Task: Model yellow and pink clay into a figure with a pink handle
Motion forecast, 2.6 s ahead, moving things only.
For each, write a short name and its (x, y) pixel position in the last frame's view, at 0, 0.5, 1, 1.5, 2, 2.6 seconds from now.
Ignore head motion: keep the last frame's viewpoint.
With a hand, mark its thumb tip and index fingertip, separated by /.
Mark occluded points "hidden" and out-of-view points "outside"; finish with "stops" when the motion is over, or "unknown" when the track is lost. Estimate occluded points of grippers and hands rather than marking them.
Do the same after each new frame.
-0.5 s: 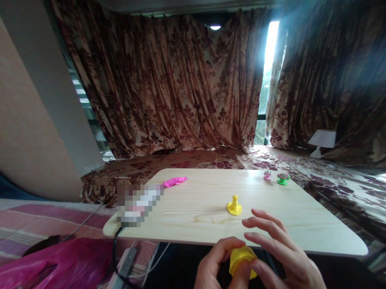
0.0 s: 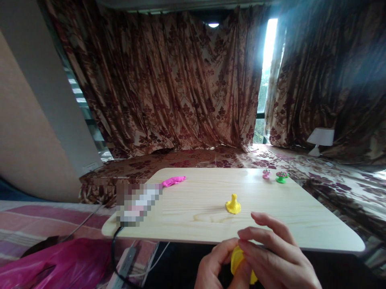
yellow clay cap: (241, 262) (245, 257) (240, 255) (240, 252) (245, 260) (247, 266)
right hand: (252, 258)/(241, 247) (259, 253)/(253, 250) (256, 257)/(246, 251) (255, 255)/(251, 242) (259, 258)/(250, 248) (256, 267)/(243, 257)

